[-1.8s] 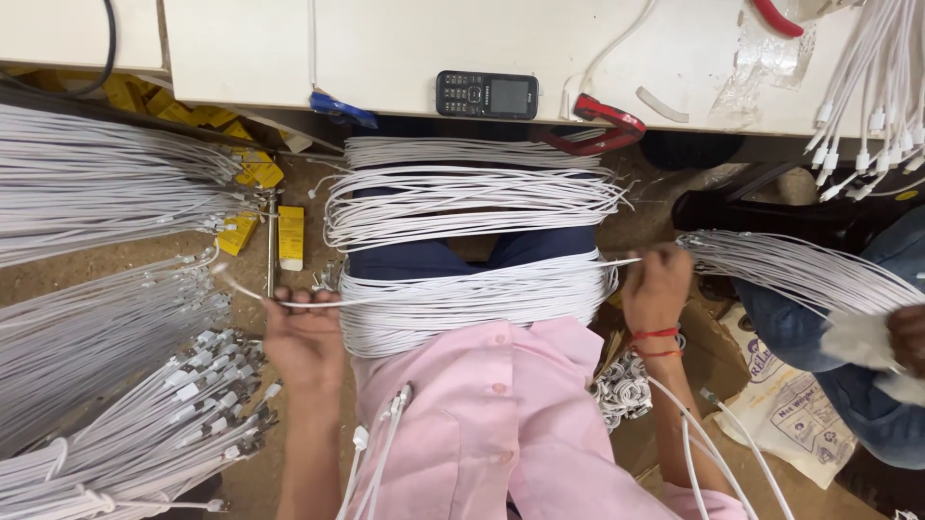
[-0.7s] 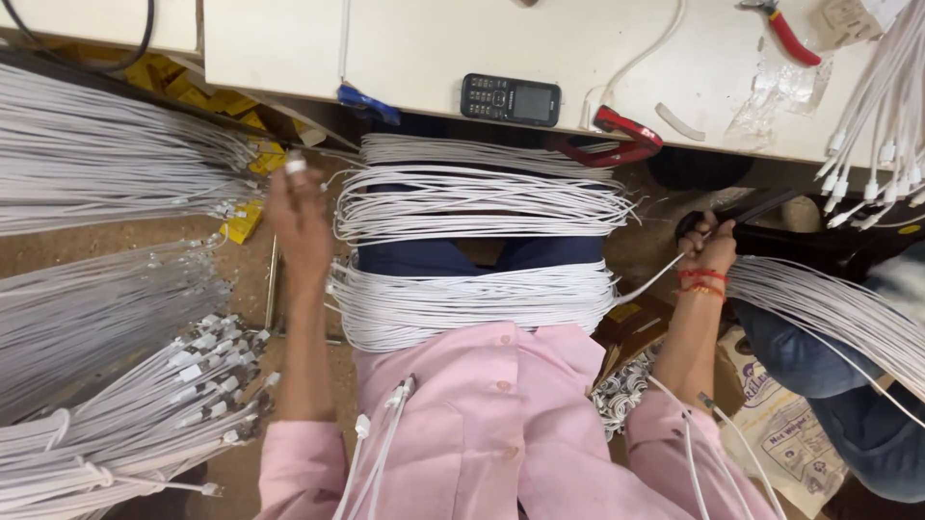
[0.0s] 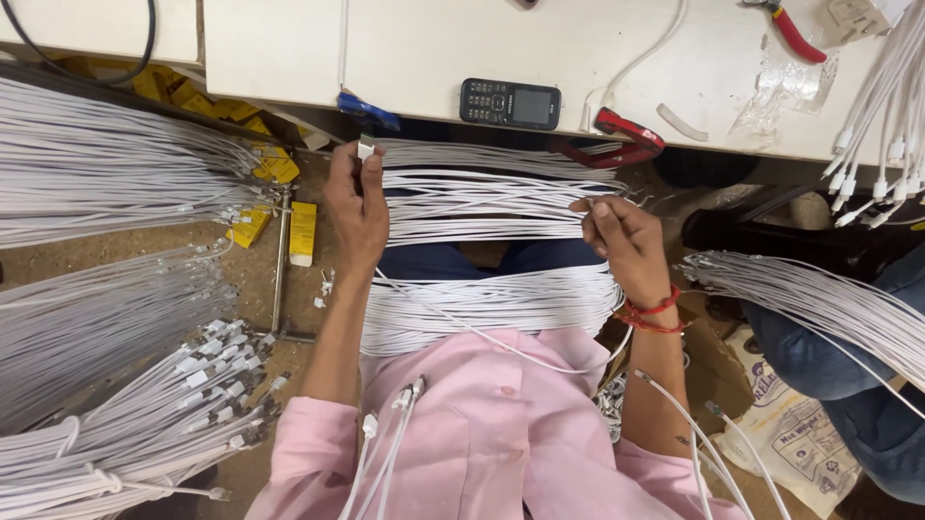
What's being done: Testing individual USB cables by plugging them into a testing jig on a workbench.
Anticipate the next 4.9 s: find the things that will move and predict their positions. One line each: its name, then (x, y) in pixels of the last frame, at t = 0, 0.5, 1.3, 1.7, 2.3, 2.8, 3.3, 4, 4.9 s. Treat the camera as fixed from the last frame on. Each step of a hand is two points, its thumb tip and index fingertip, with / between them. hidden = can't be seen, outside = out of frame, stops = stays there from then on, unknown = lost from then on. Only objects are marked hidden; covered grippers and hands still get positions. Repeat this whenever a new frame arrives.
white USB cable: (499, 344) (497, 343) (491, 342) (489, 339) (483, 334) stops
left hand: (376, 156)/(380, 154) (351, 131)/(372, 136) (353, 123)/(371, 130) (349, 112)/(368, 127) (352, 110)/(370, 130) (346, 113)/(366, 134) (348, 117)/(367, 140) (348, 118)/(367, 146) (347, 120)/(367, 155)
right hand: (600, 205)/(577, 207) (604, 187)/(587, 183) (600, 181)/(581, 182) (600, 155)/(579, 164) (600, 138)/(578, 151) (599, 133)/(577, 143) (604, 139)/(576, 148) stops

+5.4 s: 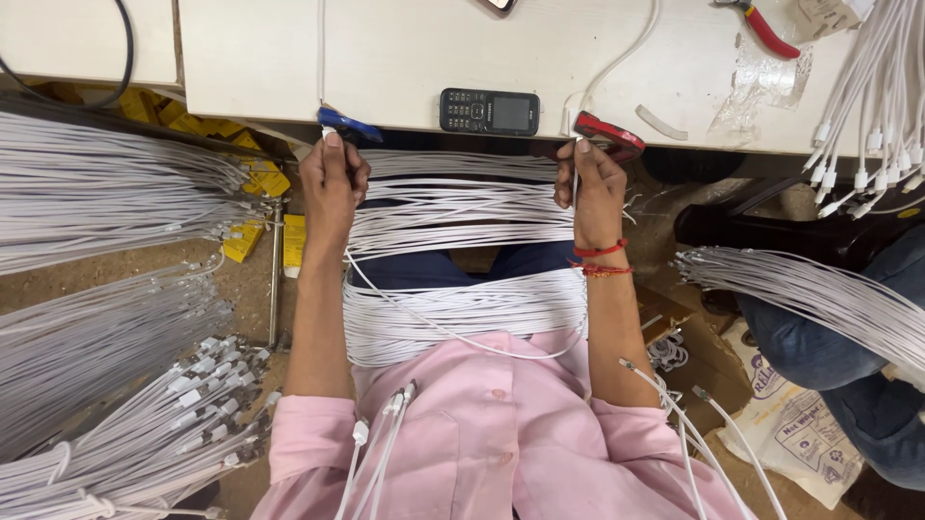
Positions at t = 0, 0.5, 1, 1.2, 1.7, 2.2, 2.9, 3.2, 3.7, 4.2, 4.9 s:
white USB cable: (474, 344) (472, 342) (481, 346) (476, 341) (439, 223) hidden hidden hidden hidden hidden hidden
white USB cable: hidden hidden hidden hidden hidden hidden hidden (465, 298) (459, 287) (452, 259) (517, 274)
left hand: (331, 131)/(353, 165) (329, 132)/(353, 163) (324, 213)/(339, 233) (178, 219)/(221, 228) (45, 304)/(91, 275) (255, 244)/(273, 239) (340, 229)/(352, 227) (437, 300)/(453, 335) (293, 293)/(313, 289) (213, 264)/(236, 251) (270, 228)/(288, 227)
right hand: (585, 141)/(562, 159) (566, 166)/(549, 182) (659, 179)/(634, 186) (762, 177)/(732, 180) (839, 215)/(817, 195) (692, 220)/(679, 229) (479, 316)/(480, 306) (475, 303)/(477, 294) (589, 285)/(587, 276) (689, 267)/(694, 261) (780, 236)/(771, 221)

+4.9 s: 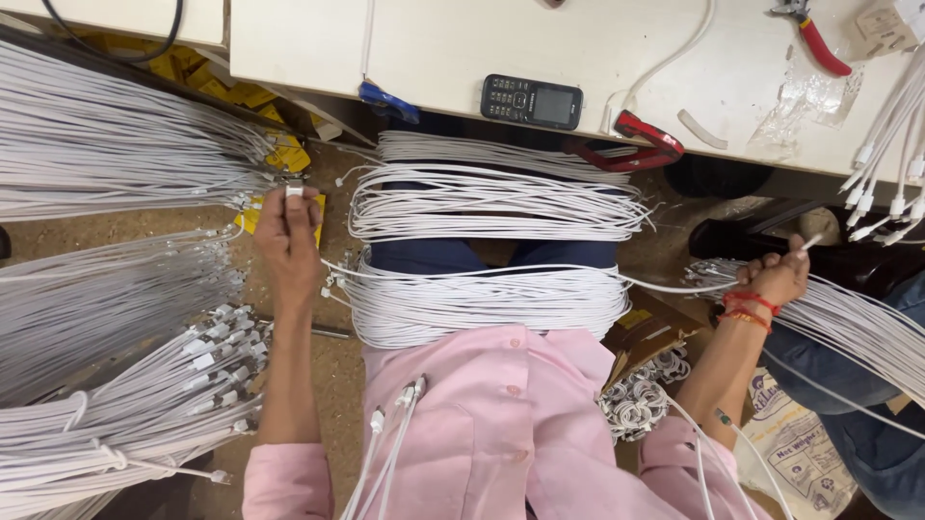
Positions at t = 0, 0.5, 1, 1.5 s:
white USB cable: (535, 267) (524, 272) (504, 276) (498, 276)
left hand: (295, 196)/(313, 197) (367, 126)/(390, 144) (372, 111)/(397, 130) (366, 102)/(389, 122)
right hand: (802, 254)/(794, 238) (687, 219)/(669, 204) (609, 215)/(592, 209) (614, 164)/(594, 158)

